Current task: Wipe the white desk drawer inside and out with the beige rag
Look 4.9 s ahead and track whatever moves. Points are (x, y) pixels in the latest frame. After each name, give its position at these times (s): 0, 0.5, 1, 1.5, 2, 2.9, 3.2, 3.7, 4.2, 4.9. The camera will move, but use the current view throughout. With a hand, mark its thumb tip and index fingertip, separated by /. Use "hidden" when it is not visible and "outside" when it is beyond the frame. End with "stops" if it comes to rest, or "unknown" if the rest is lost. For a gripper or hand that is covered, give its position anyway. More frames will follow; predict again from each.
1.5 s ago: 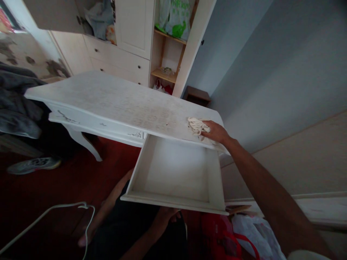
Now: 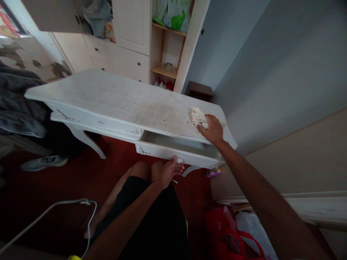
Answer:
beige rag: (198, 118) (198, 118) (197, 119) (200, 119) (206, 156) (154, 141) (169, 146) (207, 156) (208, 157) (147, 142)
white desk drawer: (180, 151) (181, 144) stops
left hand: (176, 155)/(184, 164) (177, 138)/(185, 145) (182, 143)/(182, 144) (146, 105)/(142, 114) (146, 104)/(143, 112) (146, 106)/(144, 114) (145, 106)/(144, 114) (145, 106)/(144, 114) (147, 108)/(145, 115) (149, 110)/(147, 116)
right hand: (199, 126)/(203, 117) (199, 125)/(203, 116) (199, 126)/(203, 118) (200, 127)/(205, 119) (205, 157)/(211, 153) (140, 144)/(141, 137) (160, 153)/(160, 143) (198, 162)/(199, 153) (207, 153)/(215, 151) (135, 143)/(140, 134)

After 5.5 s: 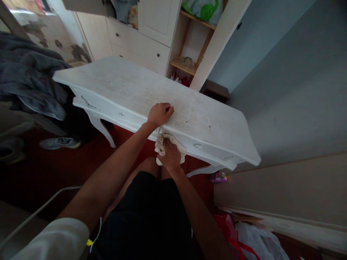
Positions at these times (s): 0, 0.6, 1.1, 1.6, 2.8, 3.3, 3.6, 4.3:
beige rag: (169, 147) (206, 163) (227, 170) (275, 120) (223, 122) stops
right hand: (161, 153)/(163, 140) (201, 168)/(203, 156) (229, 168)/(233, 162) (273, 124)/(298, 114) (254, 134)/(253, 143) (253, 134)/(251, 144) (255, 140)/(249, 152) (201, 143)/(193, 147)

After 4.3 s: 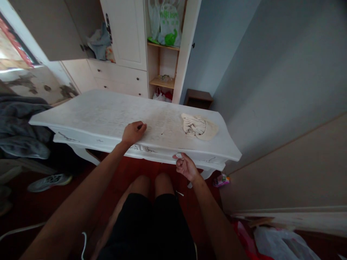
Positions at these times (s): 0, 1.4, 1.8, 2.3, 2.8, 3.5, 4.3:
beige rag: (198, 127) (198, 127) (198, 127) (198, 127) (201, 128) (167, 158) (171, 158)
white desk drawer: (179, 155) (182, 174) (180, 182) (176, 186) (177, 188) (180, 187) (183, 187)
left hand: (146, 125)/(142, 132) (150, 127)/(148, 130) (152, 126)/(151, 130) (202, 128)/(196, 108) (198, 133)/(198, 122) (165, 173)/(161, 162) (183, 158)/(173, 152)
right hand: (181, 152)/(175, 157) (184, 197)/(175, 206) (179, 215)/(170, 221) (173, 220)/(169, 219) (172, 222)/(168, 225) (176, 226)/(169, 227) (176, 227)/(169, 229)

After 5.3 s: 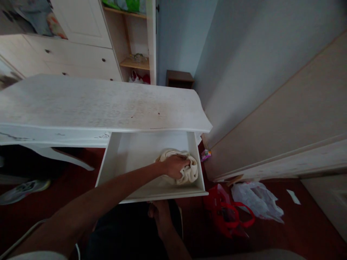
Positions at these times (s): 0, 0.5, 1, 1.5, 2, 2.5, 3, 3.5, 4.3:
beige rag: (182, 166) (165, 176) (145, 169) (122, 161) (125, 172) (128, 161) (129, 149) (143, 151) (175, 144)
white desk drawer: (152, 165) (153, 165) (157, 165) (161, 167) (161, 169) (161, 169) (163, 169) (164, 169) (156, 167)
left hand: (181, 175)/(188, 168) (169, 187)/(178, 184) unknown

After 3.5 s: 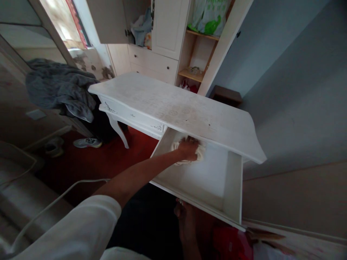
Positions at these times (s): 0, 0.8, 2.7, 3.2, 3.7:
beige rag: (189, 151) (215, 158) (187, 191) (218, 174) (189, 155)
white desk drawer: (198, 176) (190, 170) hidden hidden (188, 167)
left hand: (195, 156)/(196, 144) (222, 169)/(228, 159) (227, 220)/(224, 216) (255, 192)/(250, 193) (212, 157)/(219, 155)

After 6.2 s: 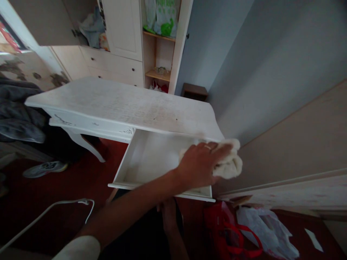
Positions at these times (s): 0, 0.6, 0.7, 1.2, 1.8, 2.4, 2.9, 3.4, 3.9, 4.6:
beige rag: (221, 159) (165, 113) (164, 113) stops
white desk drawer: (165, 165) (168, 167) (168, 166) (168, 165) (168, 164) (171, 155) (171, 144) (170, 143) stops
left hand: (220, 175)/(231, 146) (168, 119)/(163, 100) (162, 112)/(159, 102) (135, 111)/(138, 109) (136, 116)/(140, 114) stops
right hand: (162, 193)/(155, 198) (162, 194)/(155, 199) (163, 195)/(156, 199) (165, 195)/(158, 199) (167, 191)/(158, 196) (172, 168)/(165, 174) (170, 146)/(166, 151) (171, 139)/(169, 143) (167, 138)/(169, 141) (165, 139)/(167, 145)

